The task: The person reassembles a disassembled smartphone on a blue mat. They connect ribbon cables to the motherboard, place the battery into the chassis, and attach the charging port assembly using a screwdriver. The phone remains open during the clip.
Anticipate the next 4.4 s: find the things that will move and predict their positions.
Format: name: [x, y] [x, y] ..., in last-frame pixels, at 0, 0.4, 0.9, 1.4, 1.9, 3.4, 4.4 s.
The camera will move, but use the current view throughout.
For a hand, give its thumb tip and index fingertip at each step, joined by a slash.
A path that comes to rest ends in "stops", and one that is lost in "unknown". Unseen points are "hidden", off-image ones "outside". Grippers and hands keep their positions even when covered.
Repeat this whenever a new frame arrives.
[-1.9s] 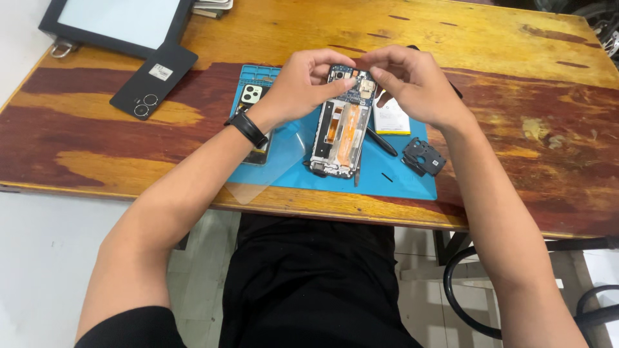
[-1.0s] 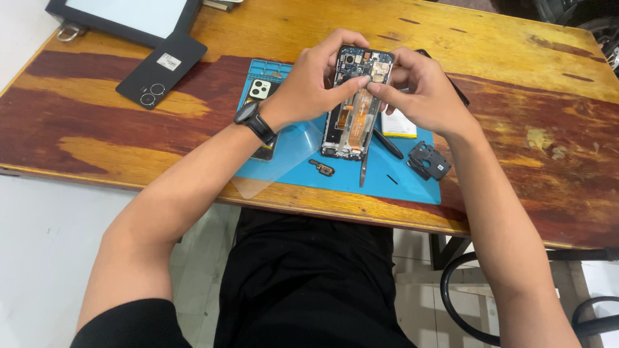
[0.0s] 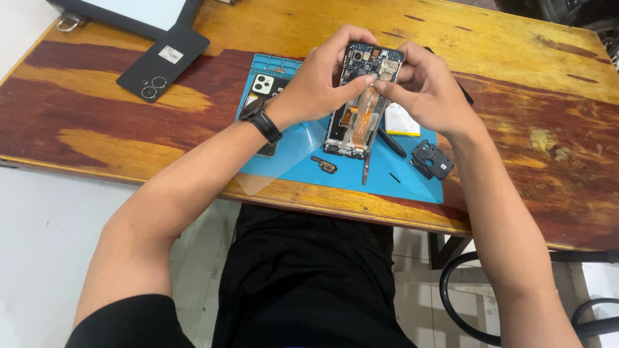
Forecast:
left hand: [368, 81]/[373, 45] [368, 84]/[376, 44] [372, 86]/[376, 47] [372, 84]/[373, 46] [369, 81]/[373, 46] [368, 83]/[372, 46] [368, 67]/[373, 46]

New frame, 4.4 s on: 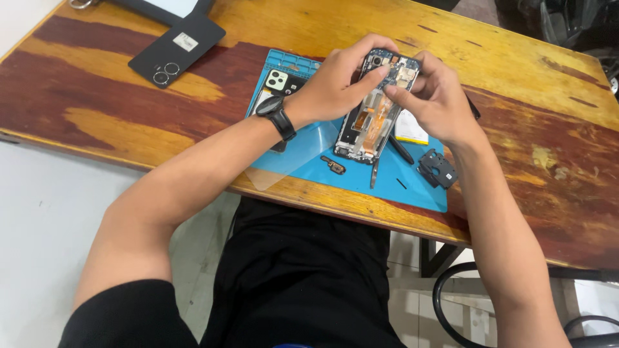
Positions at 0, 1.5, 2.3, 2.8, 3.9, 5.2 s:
open smartphone chassis: [376, 106] [378, 112] [384, 111] [387, 112] [383, 113] [373, 87]
white battery with yellow edges: [411, 128] [411, 128] [411, 128] [411, 128] [411, 128] [420, 75]
left hand: [387, 70]/[394, 50] [376, 104]/[394, 44] [379, 102]/[400, 31] [384, 103]/[408, 37] [385, 109]/[403, 40] [362, 82]/[363, 19]
right hand: [389, 89]/[399, 77] [389, 95]/[392, 71] [389, 90]/[400, 72] [389, 92]/[403, 71] [400, 79]/[398, 65] [434, 60]/[442, 57]

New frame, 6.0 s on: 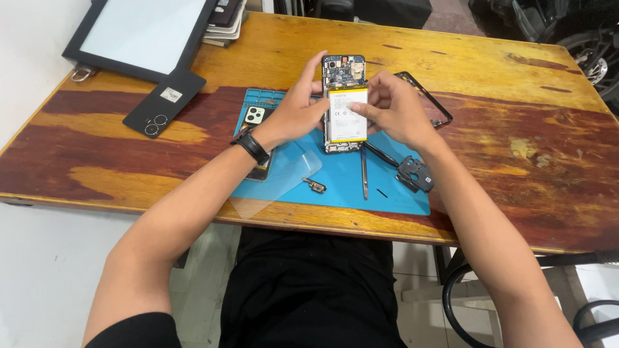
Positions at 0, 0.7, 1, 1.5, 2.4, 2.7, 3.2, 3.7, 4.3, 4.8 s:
open smartphone chassis: [344, 103] [345, 103] [346, 103] [331, 101] stops
white battery with yellow edges: [348, 115] [345, 118] [346, 117] [330, 115] stops
left hand: [331, 99]/[324, 51] [336, 101]/[327, 58] [339, 100]/[332, 56] [336, 93]/[327, 62] [339, 96]/[332, 70] [341, 97]/[333, 68] [341, 96]/[337, 71] [341, 98]/[338, 72] [343, 97]/[341, 74] [345, 103]/[337, 71]
right hand: [354, 104]/[365, 97] [350, 111]/[371, 109] [351, 112]/[359, 106] [355, 98]/[363, 78] [356, 96]/[346, 87] [357, 97]/[347, 88] [355, 92]/[361, 84] [352, 95]/[349, 92] stops

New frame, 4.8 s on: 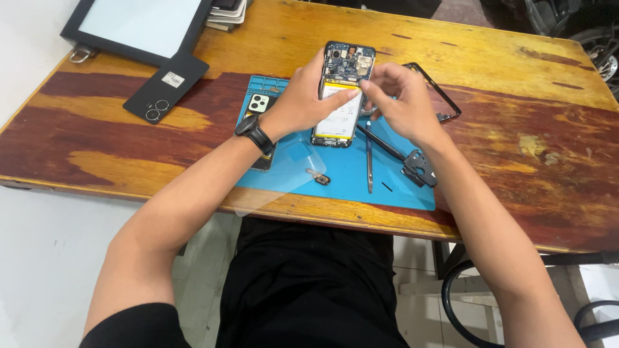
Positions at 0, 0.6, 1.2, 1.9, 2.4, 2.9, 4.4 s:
open smartphone chassis: [342, 94] [337, 84] [340, 76] [303, 56] [305, 59] [304, 57] [312, 54]
white battery with yellow edges: [339, 111] [338, 97] [342, 87] [313, 63] [314, 67] [315, 67] [325, 63]
left hand: [355, 94]/[348, 61] [348, 90]/[336, 48] [344, 81]/[341, 57] [302, 49]/[296, 41] [304, 49]/[298, 39] [306, 48]/[299, 38] [319, 52]/[306, 37]
right hand: [362, 86]/[362, 79] [351, 106]/[352, 85] [356, 92]/[357, 77] [342, 125]/[346, 118] [345, 156]/[349, 135] [359, 137]/[359, 130] [358, 96]/[363, 79]

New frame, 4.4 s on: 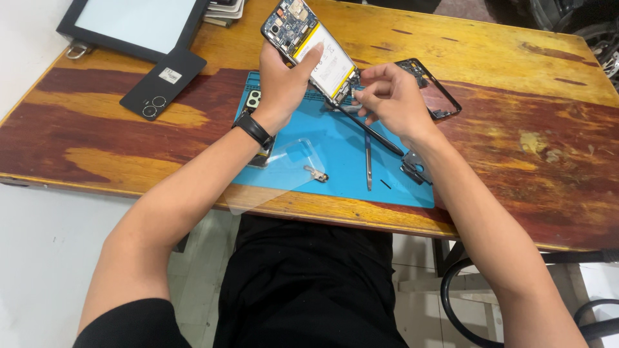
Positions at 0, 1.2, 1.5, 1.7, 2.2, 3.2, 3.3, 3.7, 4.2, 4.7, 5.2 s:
right hand: [358, 94]/[363, 76] [356, 104]/[350, 78] [359, 99]/[358, 90] [366, 93]/[362, 86] [358, 90]/[353, 79] [355, 94]/[357, 69] [356, 95]/[356, 73] [369, 88]/[361, 78] [364, 87]/[364, 73] [360, 91]/[360, 78] [359, 90]/[360, 77]

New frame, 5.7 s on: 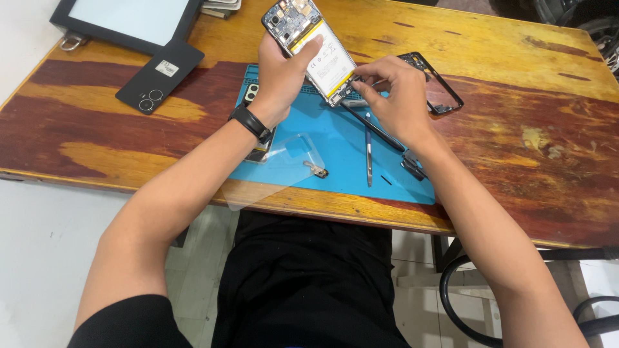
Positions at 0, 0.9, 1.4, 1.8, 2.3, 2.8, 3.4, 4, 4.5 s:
right hand: [357, 84]/[356, 70] [360, 80]/[363, 68] [358, 82]/[365, 69] [358, 83]/[364, 71] [362, 81]/[364, 74] [364, 79]/[371, 65] stops

